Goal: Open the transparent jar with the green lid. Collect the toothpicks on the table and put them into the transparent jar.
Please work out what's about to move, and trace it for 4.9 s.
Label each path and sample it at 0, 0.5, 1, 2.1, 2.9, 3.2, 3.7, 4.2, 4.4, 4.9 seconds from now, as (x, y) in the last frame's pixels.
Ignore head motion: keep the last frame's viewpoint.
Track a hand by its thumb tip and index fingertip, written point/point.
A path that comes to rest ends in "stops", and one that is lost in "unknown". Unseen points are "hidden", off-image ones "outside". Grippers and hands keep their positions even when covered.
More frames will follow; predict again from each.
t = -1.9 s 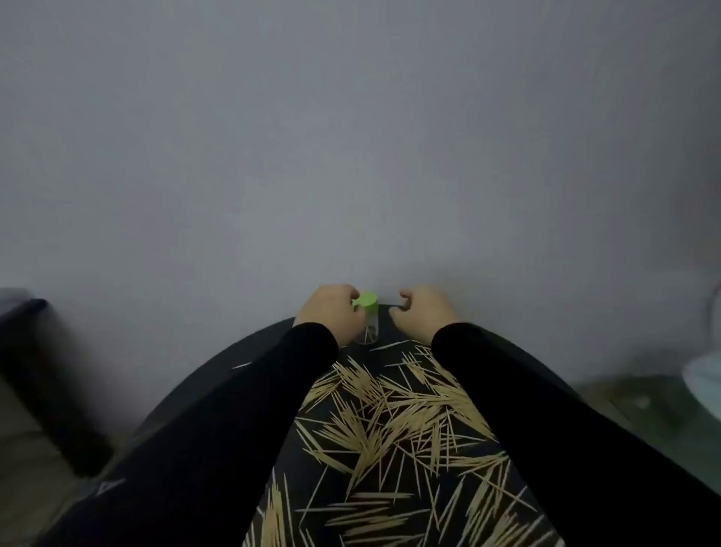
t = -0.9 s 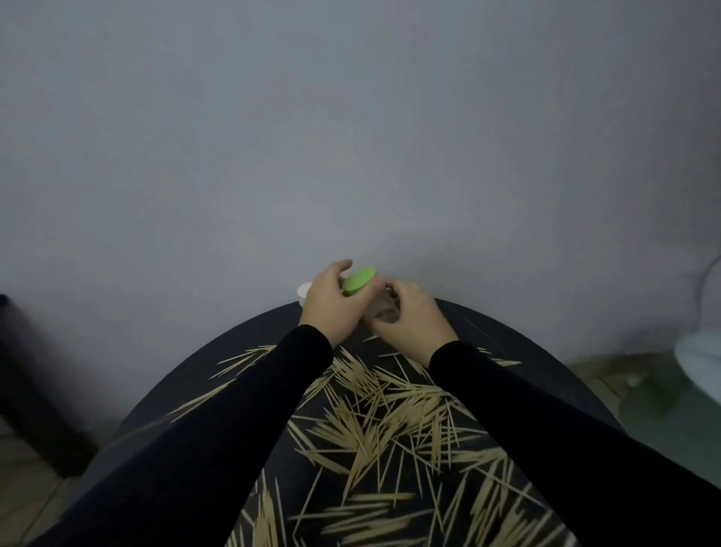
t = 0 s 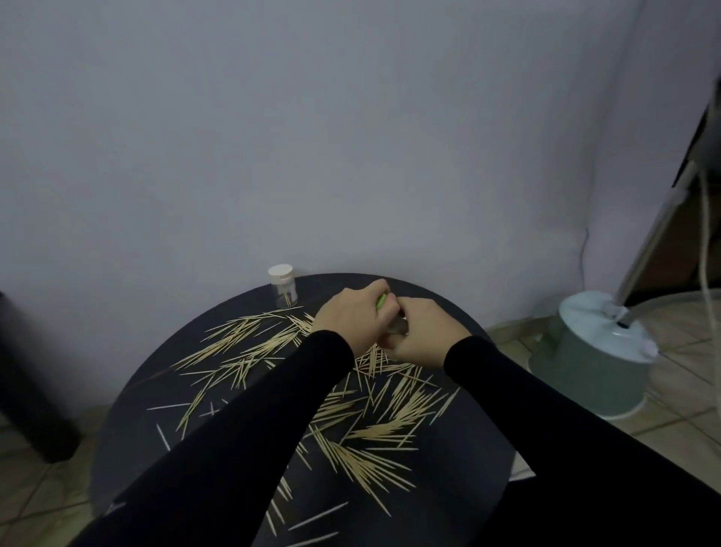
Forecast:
transparent jar: (397, 326) (433, 343) (470, 411) (472, 417) stops
green lid: (382, 301) (389, 292) (428, 405) (441, 451) stops
small bunch of toothpicks: hidden hidden hidden hidden hidden (392, 394) (390, 387) (398, 359) (422, 338) (463, 384)
small bunch of toothpicks: hidden hidden hidden hidden hidden hidden (420, 371) (444, 345) (463, 337) (476, 379)
left hand: (391, 291)/(387, 297) (405, 278)/(402, 291) (451, 415)/(415, 399) (395, 469)/(399, 460) (400, 400)/(396, 396) (401, 383)/(396, 382) (395, 376)/(393, 376) (401, 359)/(399, 363) (426, 333)/(423, 334) (467, 390)/(464, 389)
right hand: (378, 339)/(380, 322) (421, 353)/(423, 320) (477, 424)/(454, 383) (448, 397)/(438, 396) (419, 385)/(412, 382) (414, 387)/(405, 382) (421, 373)/(415, 371) (439, 345)/(437, 344) (456, 341)/(455, 339) (474, 385)/(471, 377)

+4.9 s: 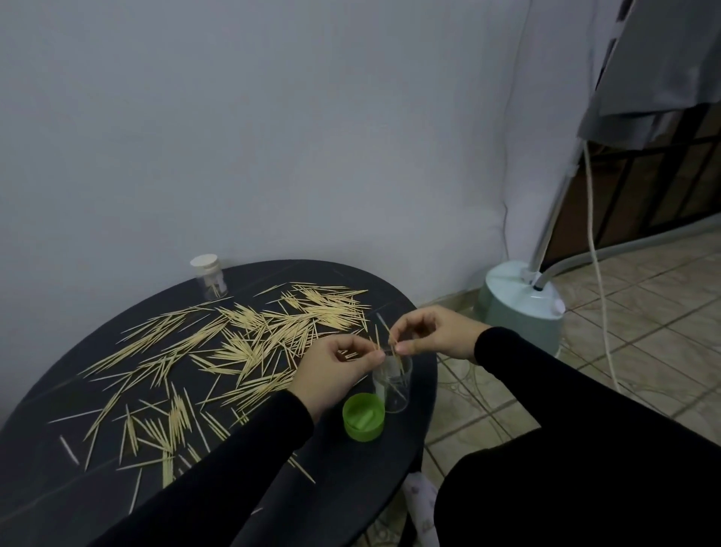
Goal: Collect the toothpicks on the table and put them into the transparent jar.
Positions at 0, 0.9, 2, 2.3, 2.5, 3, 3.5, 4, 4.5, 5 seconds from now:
transparent jar: (392, 383) (392, 383) (392, 383) (392, 383) (392, 383) (392, 383) (392, 383) (392, 383) (390, 382) (378, 369)
small bunch of toothpicks: hidden hidden (322, 368) (322, 362) (325, 354) (333, 310) (378, 338) hidden hidden hidden
small bunch of toothpicks: hidden hidden (355, 354) (357, 351) (362, 342) (375, 297) (386, 333) hidden hidden hidden
left hand: (383, 356)/(381, 355) (338, 372)/(333, 374) (322, 356)/(319, 356) (321, 347)/(320, 350) (324, 345)/(323, 350) (333, 301)/(335, 299) (378, 337)/(382, 331) (390, 378)/(379, 338) (403, 396)/(392, 351) (383, 383)/(376, 344)
right hand: (392, 351)/(388, 344) (353, 362)/(347, 350) (355, 354)/(358, 354) (357, 350)/(358, 353) (362, 341)/(363, 346) (373, 305)/(370, 312) (385, 343)/(383, 343) (381, 348)/(378, 341) (378, 369)/(382, 368) (362, 329)/(360, 331)

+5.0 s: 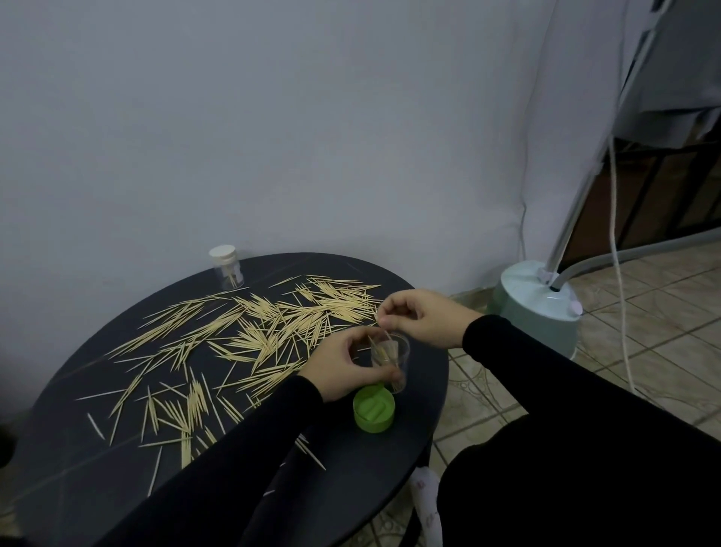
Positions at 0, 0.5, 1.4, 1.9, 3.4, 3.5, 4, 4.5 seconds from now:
small bunch of toothpicks: hidden hidden (328, 354) (325, 347) (319, 321) (331, 302) (363, 305) (374, 331)
small bunch of toothpicks: hidden hidden (341, 343) (348, 338) (370, 289) (373, 285) (392, 321) hidden
left hand: (395, 376)/(389, 337) (395, 383)/(389, 327) (340, 354)/(329, 341) (328, 334)/(324, 339) (317, 318)/(316, 321) (328, 305)/(330, 310) (365, 305)/(370, 301) (372, 326)/(378, 322)
right hand: (375, 322)/(374, 324) (375, 333)/(374, 328) (342, 343)/(334, 333) (350, 334)/(345, 331) (367, 287)/(364, 288) (368, 282)/(364, 283) (385, 323)/(380, 322) (389, 345)/(377, 326)

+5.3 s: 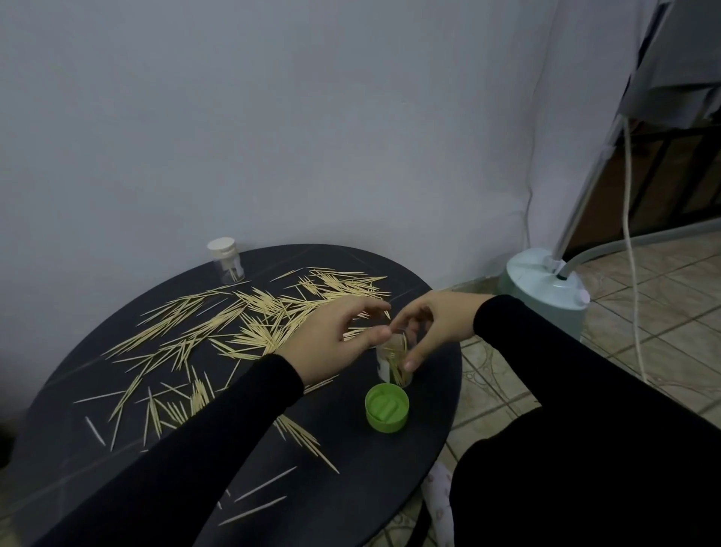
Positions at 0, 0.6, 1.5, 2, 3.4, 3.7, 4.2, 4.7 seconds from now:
small bunch of toothpicks: hidden hidden (334, 331) (328, 330) (383, 334) hidden hidden hidden
small bunch of toothpicks: hidden hidden (353, 328) (363, 322) (391, 326) hidden hidden hidden
left hand: (392, 332)/(395, 306) (363, 308)/(371, 304) (336, 322)/(332, 323) (328, 319)/(322, 320) (382, 332)/(386, 326) (396, 363)/(388, 323) (392, 363)/(386, 327) (337, 340)/(332, 312)
right hand: (400, 363)/(385, 335) (416, 365)/(392, 335) (355, 325)/(350, 320) (364, 316)/(364, 314) (392, 338)/(388, 333) (390, 334)/(378, 316) (370, 338)/(366, 336) (374, 313)/(365, 307)

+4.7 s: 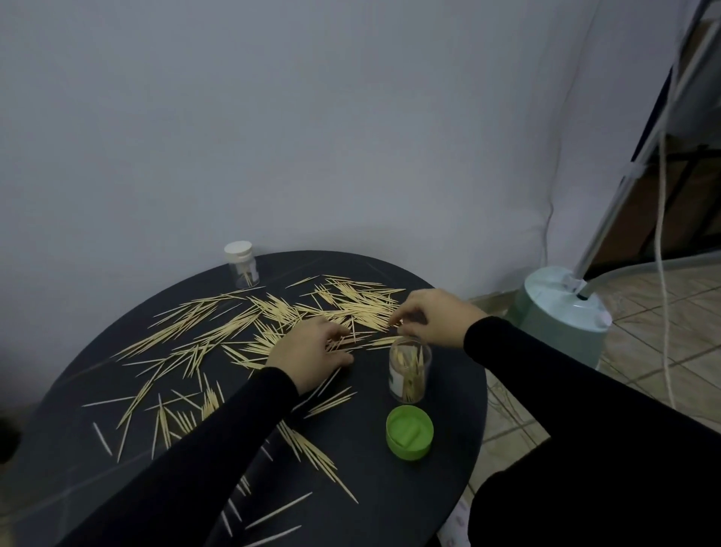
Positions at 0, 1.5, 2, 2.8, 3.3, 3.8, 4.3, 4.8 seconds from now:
small bunch of toothpicks: hidden (353, 326) (351, 317) (400, 332) hidden hidden hidden hidden
small bunch of toothpicks: hidden (384, 327) (395, 310) (410, 337) hidden hidden hidden hidden
left hand: (355, 354)/(351, 324) (351, 316)/(350, 319) (352, 302)/(355, 304) (399, 325)/(409, 324) (398, 343)/(412, 336) (389, 329)/(405, 324) (396, 335)/(402, 336) (365, 296)/(366, 286)
right hand: (395, 328)/(385, 321) (384, 327)/(384, 328) (388, 304)/(383, 307) (407, 343)/(401, 339) (414, 372)/(398, 341) (422, 375)/(394, 335) (391, 340)/(384, 331) (380, 324)/(378, 290)

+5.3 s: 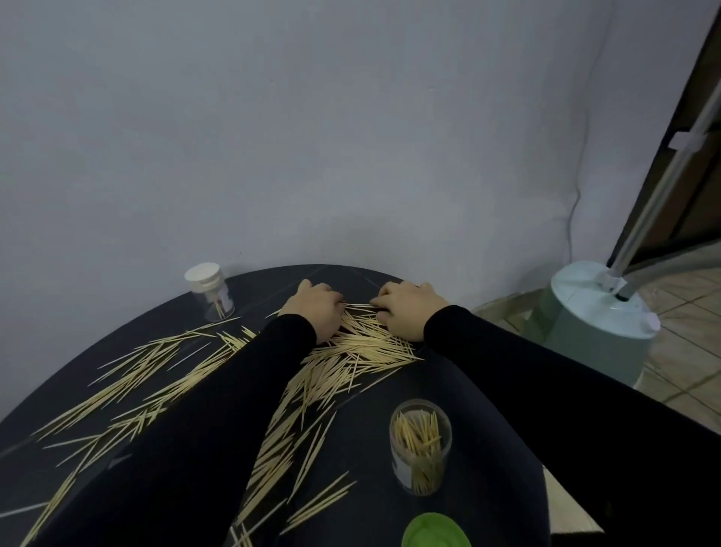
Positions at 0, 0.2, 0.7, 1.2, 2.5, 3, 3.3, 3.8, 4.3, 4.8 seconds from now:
small bunch of toothpicks: hidden hidden hidden hidden (333, 352) (329, 353) (324, 349) (316, 338) (385, 367) (409, 424)
small bunch of toothpicks: hidden hidden hidden hidden (367, 349) (365, 352) (370, 347) (386, 329) (413, 367) (430, 424)
left hand: (343, 298)/(344, 294) (347, 309)/(349, 303) (365, 311)/(361, 308) (345, 344)/(353, 324) (331, 342)/(334, 339) (331, 344)/(332, 335) (327, 341)/(328, 335) (315, 339)/(320, 329) (384, 360)/(388, 349) (406, 407)/(406, 397)
right hand: (372, 310)/(368, 297) (375, 315)/(373, 311) (390, 330)/(381, 317) (387, 322)/(349, 307) (368, 341)/(371, 337) (365, 344)/(369, 342) (368, 343)/(373, 338) (375, 335)/(377, 336) (402, 373)/(398, 372) (422, 421)/(403, 385)

